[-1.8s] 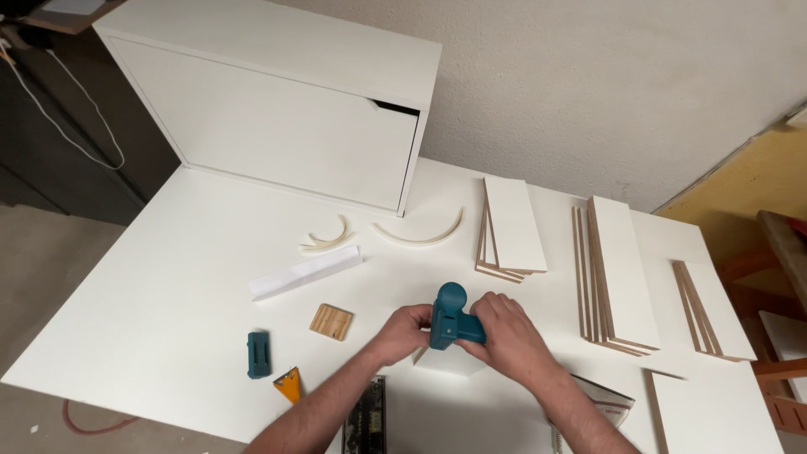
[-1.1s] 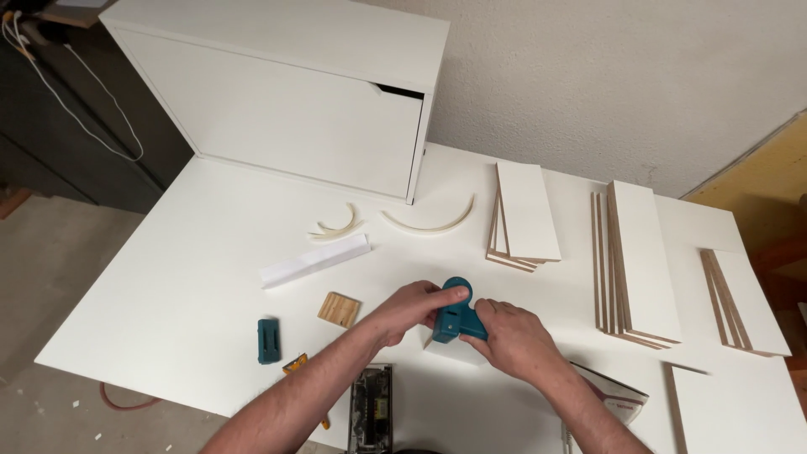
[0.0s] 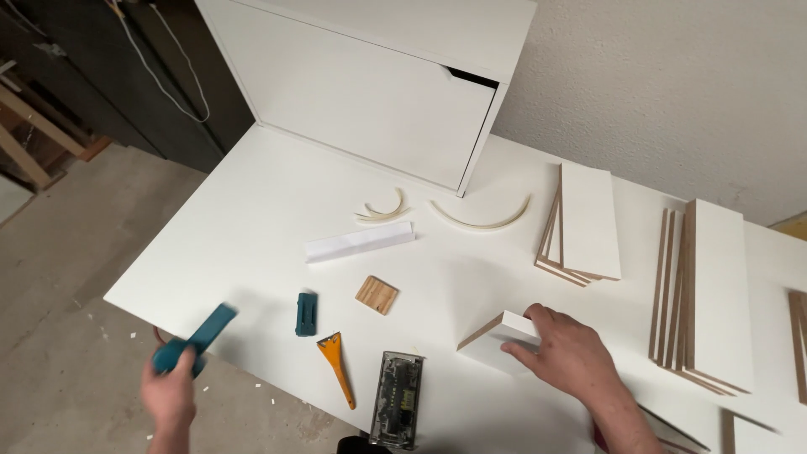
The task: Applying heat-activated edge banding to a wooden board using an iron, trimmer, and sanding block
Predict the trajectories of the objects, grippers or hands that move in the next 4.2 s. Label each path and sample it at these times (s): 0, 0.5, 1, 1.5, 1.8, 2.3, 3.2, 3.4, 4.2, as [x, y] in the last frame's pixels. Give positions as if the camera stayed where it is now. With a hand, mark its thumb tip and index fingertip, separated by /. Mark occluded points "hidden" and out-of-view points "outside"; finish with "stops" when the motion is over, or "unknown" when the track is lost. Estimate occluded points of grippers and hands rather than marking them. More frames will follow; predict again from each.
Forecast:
teal end cutter with round knob: [192, 346] [276, 267] stops
white rectangular board: [499, 343] [496, 337] [496, 336] [501, 341] [509, 349] [521, 354] [510, 352] [546, 368] [478, 432]
left hand: [186, 348]/[172, 348] [274, 262]/[254, 273] [415, 353]/[421, 349] [384, 328]/[385, 329] [378, 326]/[376, 330] [370, 341]/[369, 340] [321, 366]/[326, 368] [336, 332]/[338, 331] [323, 434]/[317, 418]
right hand: [508, 347]/[532, 325] [516, 341]/[527, 326] [518, 342]/[529, 328] [519, 342]/[528, 329] [522, 349]/[530, 328] [527, 347]/[533, 323] [527, 355]/[540, 352] [568, 399]/[593, 391] outside

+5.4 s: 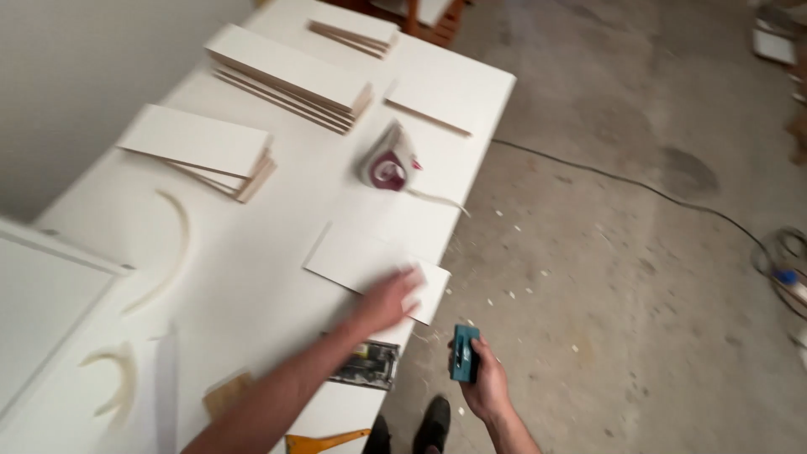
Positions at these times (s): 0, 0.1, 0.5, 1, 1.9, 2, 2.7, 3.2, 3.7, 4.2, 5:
small teal edge trimmer: [464, 353] [468, 363] [433, 360] [437, 343] [442, 352] [442, 351] [449, 362] [438, 357] [457, 286] [444, 336] [477, 351]
left hand: [419, 312]/[426, 282] [427, 285]/[423, 255] [423, 281]/[414, 258] [422, 278]/[413, 256] [413, 334]/[427, 276] [409, 334]/[431, 280] [434, 272]/[429, 261] [428, 275]/[423, 264] stops
right hand: [472, 346]/[463, 337] [478, 349]/[469, 335] [445, 339]/[442, 339] [443, 317]/[441, 319] [456, 318]/[444, 320] [455, 321]/[441, 321] [465, 332]/[458, 335] [449, 324]/[444, 330] [470, 258]/[467, 267] [455, 303]/[451, 308] [483, 327]/[484, 321]

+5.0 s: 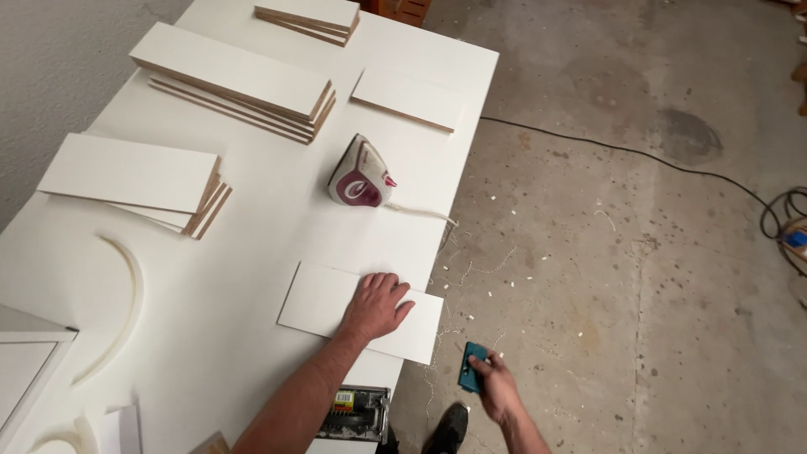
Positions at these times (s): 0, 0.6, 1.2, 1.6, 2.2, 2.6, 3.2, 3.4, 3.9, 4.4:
small teal edge trimmer: [473, 367] [463, 358] [456, 340] [455, 341] [463, 393] outside hidden hidden hidden hidden
black hand sander: [356, 414] [356, 414] [356, 414] [356, 414] [356, 414] [356, 414] [414, 398] [462, 395] [444, 339] [441, 343]
left hand: [411, 306]/[404, 292] [407, 301]/[397, 286] [407, 300]/[396, 285] [408, 300]/[397, 286] [412, 309]/[406, 290] outside outside [364, 357]/[361, 337] [401, 298]/[394, 287] [400, 294]/[393, 285]
right hand: [476, 357]/[478, 346] [457, 316]/[450, 328] [444, 301]/[437, 314] [446, 301]/[436, 314] [473, 359]/[457, 364] [401, 449]/[402, 443] [418, 382]/[415, 379] [473, 378]/[469, 379] [453, 322]/[453, 322] [447, 332]/[448, 332]

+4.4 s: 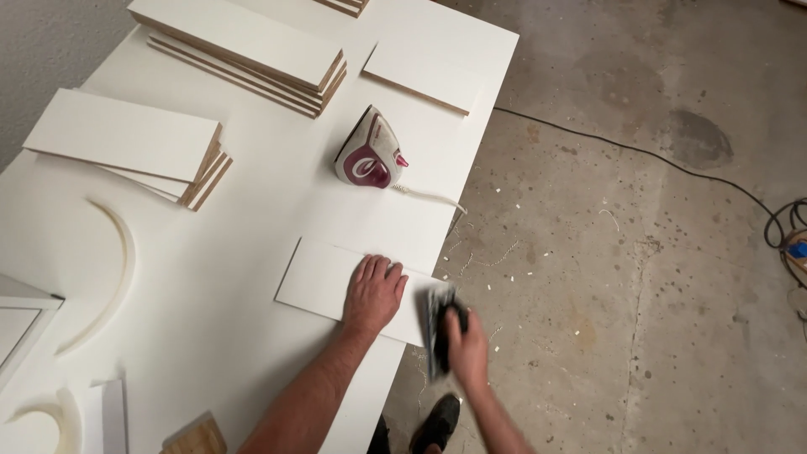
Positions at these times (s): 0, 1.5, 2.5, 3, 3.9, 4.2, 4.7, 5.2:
black hand sander: [444, 332] [440, 354] [436, 354] [455, 272] [360, 421] stops
orange scraper: hidden hidden hidden hidden outside [441, 398] [437, 350] [444, 329]
right hand: [452, 321]/[452, 322] [459, 334]/[449, 344] [441, 329]/[446, 335] [461, 263]/[466, 273] [364, 443]/[300, 435] [439, 386]/[437, 395] [439, 335]/[433, 339] [451, 311]/[438, 313]

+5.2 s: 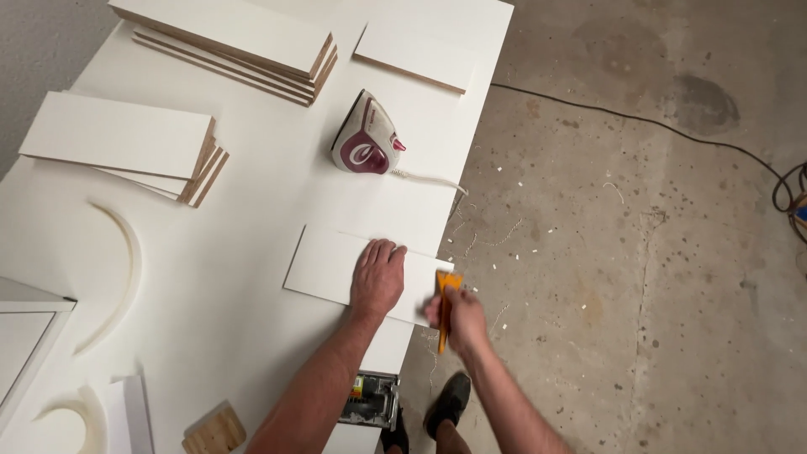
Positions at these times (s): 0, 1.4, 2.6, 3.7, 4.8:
black hand sander: [369, 399] [369, 399] hidden [453, 271] [357, 363]
orange scraper: [446, 306] [348, 390] stops
right hand: [453, 289]/[441, 291] [465, 254]/[462, 265] unknown

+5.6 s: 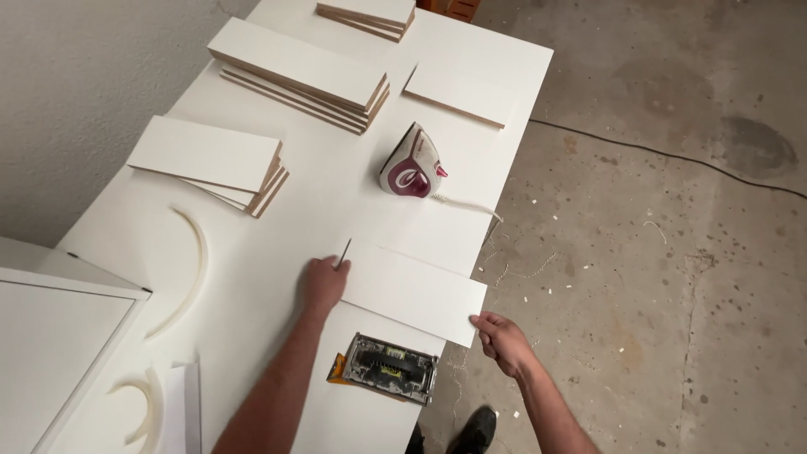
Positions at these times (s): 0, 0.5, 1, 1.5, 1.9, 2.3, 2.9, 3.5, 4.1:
white rectangular board: [410, 291] [418, 276] [406, 288] stops
black hand sander: [390, 368] [390, 368] [390, 368] [399, 374] [478, 360] [483, 314] [475, 318] [519, 305] [470, 357]
left hand: [346, 263]/[331, 259] [344, 253]/[338, 246] [340, 270]/[334, 261] [445, 278]/[443, 268] [446, 274]/[436, 272] [444, 277]/[435, 278] [439, 273]/[433, 276] [437, 271]/[430, 277] [433, 269]/[433, 275]
right hand: [473, 319]/[473, 321] [490, 306]/[494, 290] [467, 313]/[468, 305] [407, 383]/[401, 362] [492, 352]/[490, 357] [489, 302]/[489, 307] [476, 306]/[482, 316] [524, 294]/[524, 300] [487, 333]/[483, 331]

